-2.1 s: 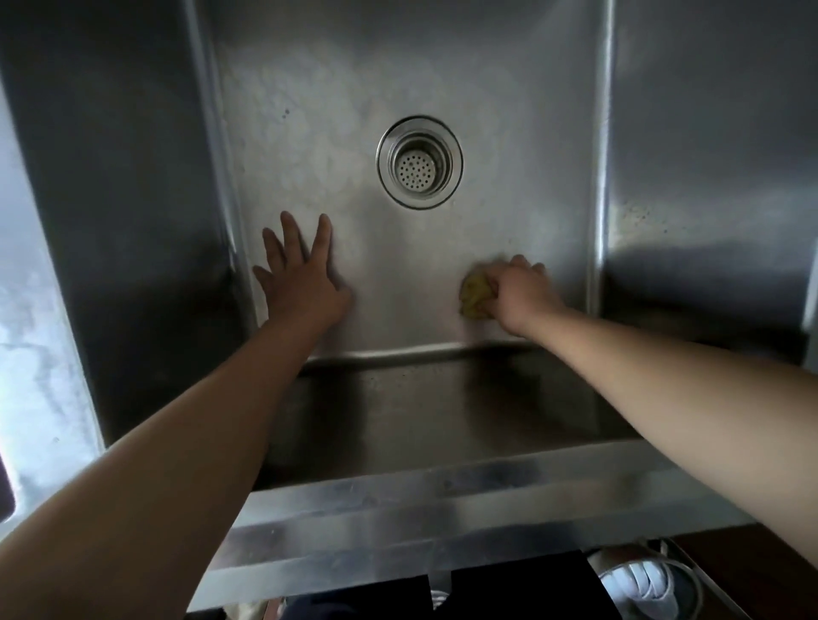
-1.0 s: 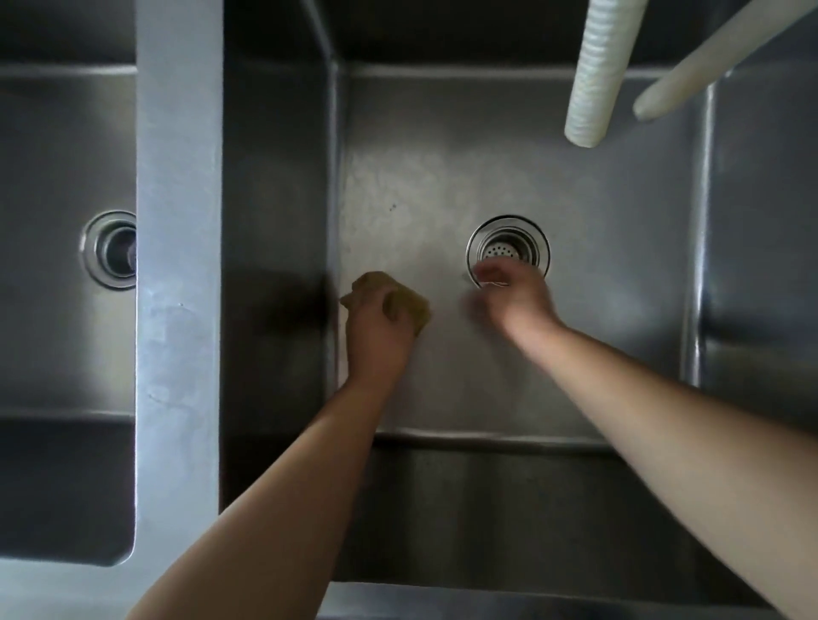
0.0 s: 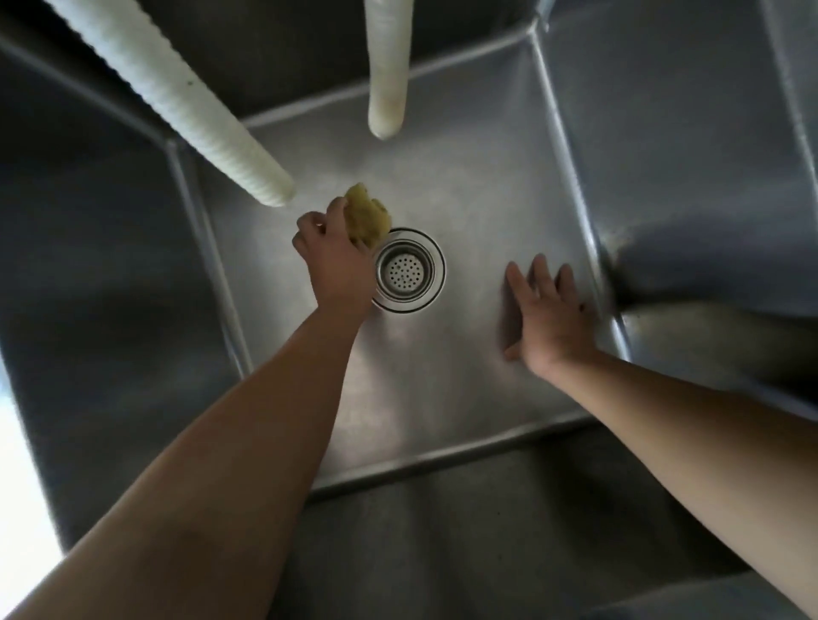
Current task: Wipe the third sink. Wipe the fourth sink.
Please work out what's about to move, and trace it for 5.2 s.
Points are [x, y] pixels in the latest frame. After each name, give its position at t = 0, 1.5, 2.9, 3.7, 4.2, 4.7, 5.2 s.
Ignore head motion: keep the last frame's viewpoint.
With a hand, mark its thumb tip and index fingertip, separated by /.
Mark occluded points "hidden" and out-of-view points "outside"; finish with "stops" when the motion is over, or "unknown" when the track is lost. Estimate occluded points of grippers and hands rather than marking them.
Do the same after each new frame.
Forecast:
yellow cleaning cloth: [366, 217] [367, 313] hidden hidden outside outside outside
left hand: [351, 243]/[347, 203] [356, 327]/[363, 311] unknown
right hand: [506, 352]/[515, 264] [488, 361]/[499, 319] unknown

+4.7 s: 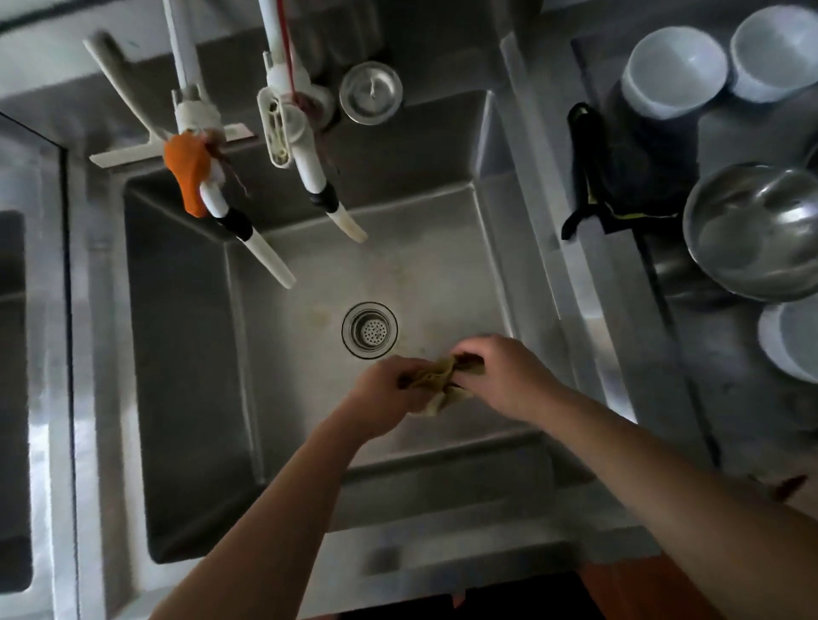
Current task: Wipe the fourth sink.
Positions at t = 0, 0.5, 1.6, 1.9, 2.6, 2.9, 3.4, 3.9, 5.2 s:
yellow cleaning cloth: [441, 380] [388, 254] [446, 337] [439, 346] [453, 196] [454, 212] [483, 325] [515, 417] [428, 332]
left hand: [424, 396]/[437, 371] [378, 269]/[381, 256] [441, 374]/[437, 327] [437, 396]/[442, 362] [464, 213]/[453, 189] [490, 238]/[470, 202] [509, 368]/[505, 323] [536, 436]/[529, 423] [407, 323]/[403, 312]
right hand: [454, 375]/[448, 367] [458, 348]/[457, 337] [456, 343]/[452, 311] [534, 305]/[517, 276] [556, 307]/[545, 280] [556, 304]/[545, 280] [557, 306]/[547, 284] [560, 318]/[544, 291] [429, 320]/[426, 315]

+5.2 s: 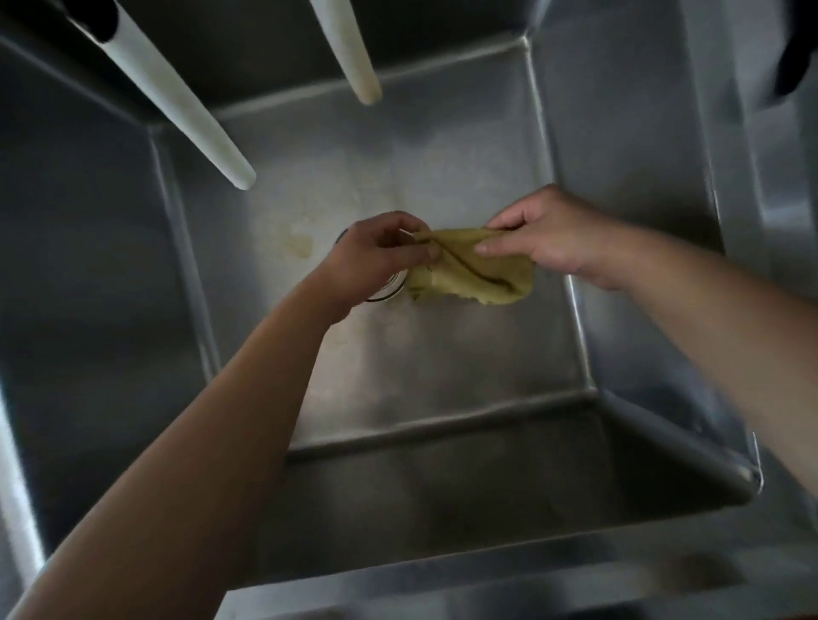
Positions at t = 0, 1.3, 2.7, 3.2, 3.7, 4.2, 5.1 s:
yellow cleaning cloth: [469, 267] [442, 166] [464, 272] [478, 357] [467, 351] [452, 396] [375, 90]
left hand: [437, 253]/[431, 236] [437, 224]/[436, 183] [499, 305]/[472, 266] [504, 379]/[488, 365] [293, 403]/[269, 385] [300, 352]/[246, 322] [310, 341]/[250, 320]
right hand: [472, 248]/[467, 241] [492, 248]/[482, 222] [712, 224]/[699, 209] [696, 248]/[666, 218] [448, 386]/[459, 381] [465, 419]/[464, 423] [327, 125]/[357, 65]

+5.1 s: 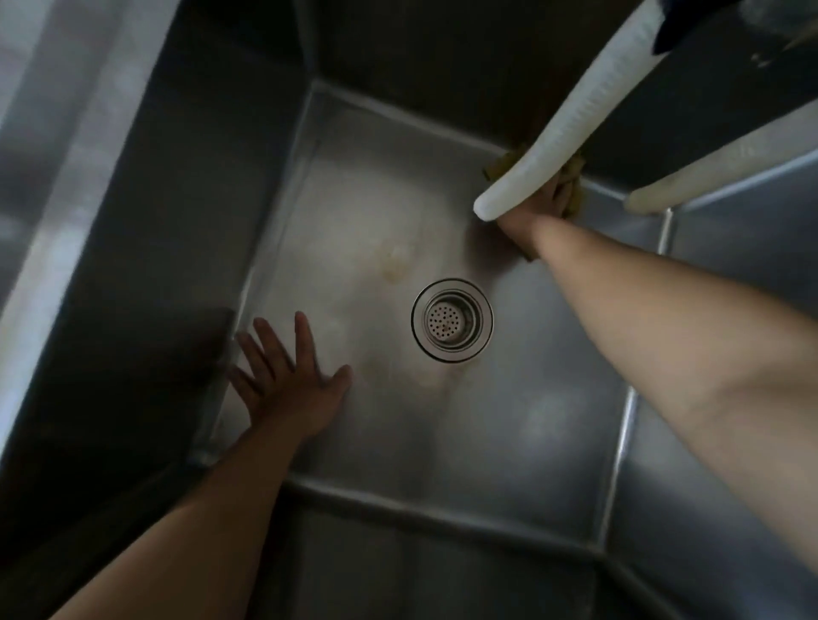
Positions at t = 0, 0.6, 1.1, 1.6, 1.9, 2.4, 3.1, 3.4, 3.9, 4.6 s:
yellow cleaning cloth: [543, 179] [523, 278] [471, 385] [436, 498] [450, 543] outside hidden hidden outside [492, 173]
left hand: [350, 366]/[300, 313] [355, 362]/[301, 312] [355, 362]/[301, 312] [333, 391]/[303, 317] [302, 398]/[293, 345] outside/[353, 544] unknown
right hand: [485, 181]/[536, 149] [481, 303]/[498, 265] [435, 425]/[431, 384] [403, 526]/[411, 485] [431, 509]/[428, 536] [514, 595]/[450, 563] unknown

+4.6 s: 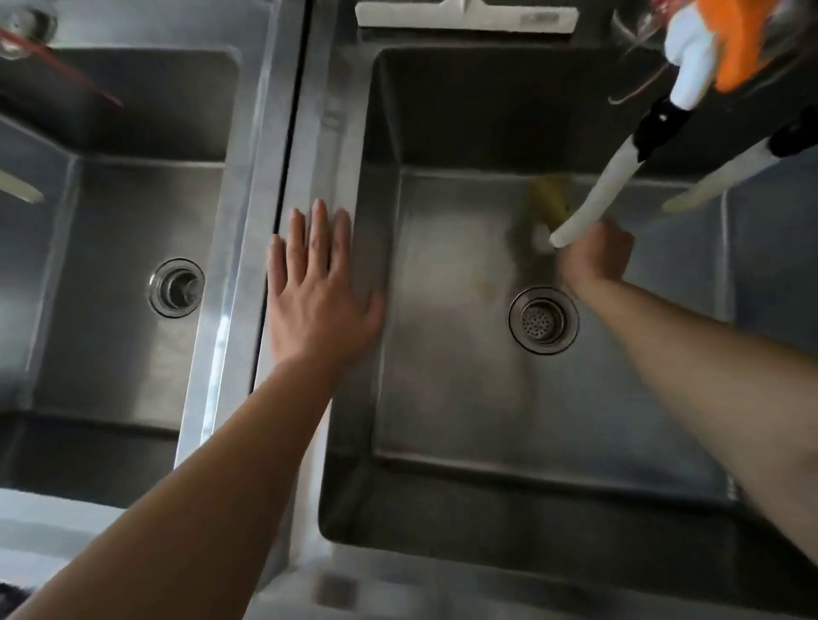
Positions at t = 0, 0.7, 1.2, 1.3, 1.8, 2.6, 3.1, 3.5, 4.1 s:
yellow cleaning cloth: [552, 205] [508, 203] [495, 357] [498, 385] [487, 369] [422, 247] [406, 430] [523, 403] [526, 459]
left hand: [379, 283]/[335, 206] [367, 288]/[334, 213] [362, 290]/[335, 208] [361, 289]/[334, 207] [365, 291]/[333, 209] [364, 287]/[335, 212] [375, 280]/[338, 209] stops
right hand: [564, 231]/[565, 233] [453, 210]/[484, 184] [501, 411]/[468, 376] [505, 429]/[479, 417] [473, 367]/[467, 354] [419, 289]/[402, 261] [425, 469]/[402, 465] [552, 441]/[534, 436] [533, 469]/[521, 454]

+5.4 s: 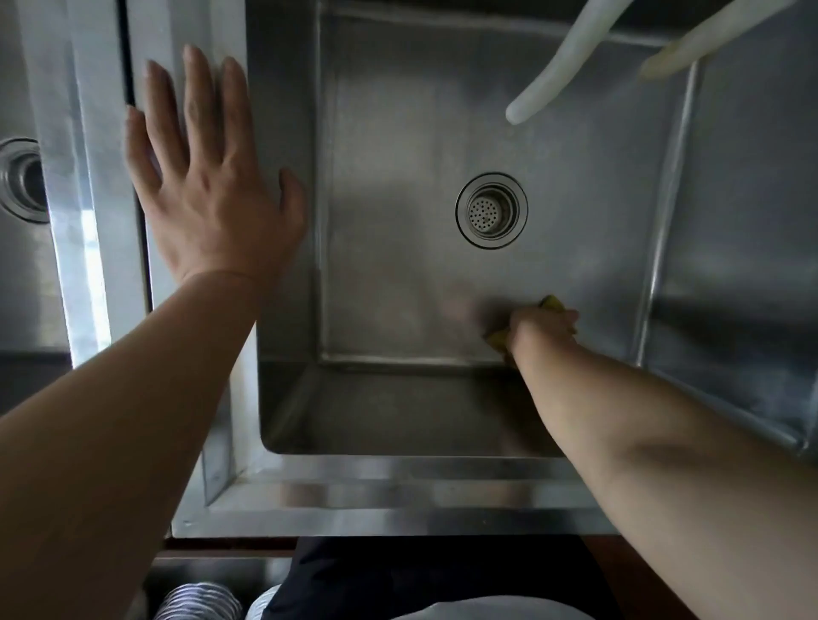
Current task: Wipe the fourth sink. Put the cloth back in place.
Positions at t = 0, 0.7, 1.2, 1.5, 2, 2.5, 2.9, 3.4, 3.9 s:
yellow cleaning cloth: [530, 325] [346, 321] [455, 299] [484, 216] [529, 341] [665, 420] outside outside hidden
left hand: [286, 169]/[219, 56] [282, 169]/[220, 57] [282, 172]/[220, 60] [282, 171]/[221, 61] [299, 192]/[226, 64] [640, 456]/[659, 341] [749, 488]/[811, 465] unknown
right hand: [511, 317]/[548, 316] [345, 359]/[326, 349] [474, 325]/[455, 322] [491, 243]/[490, 205] [520, 334]/[531, 322] [670, 427]/[705, 406] outside unknown

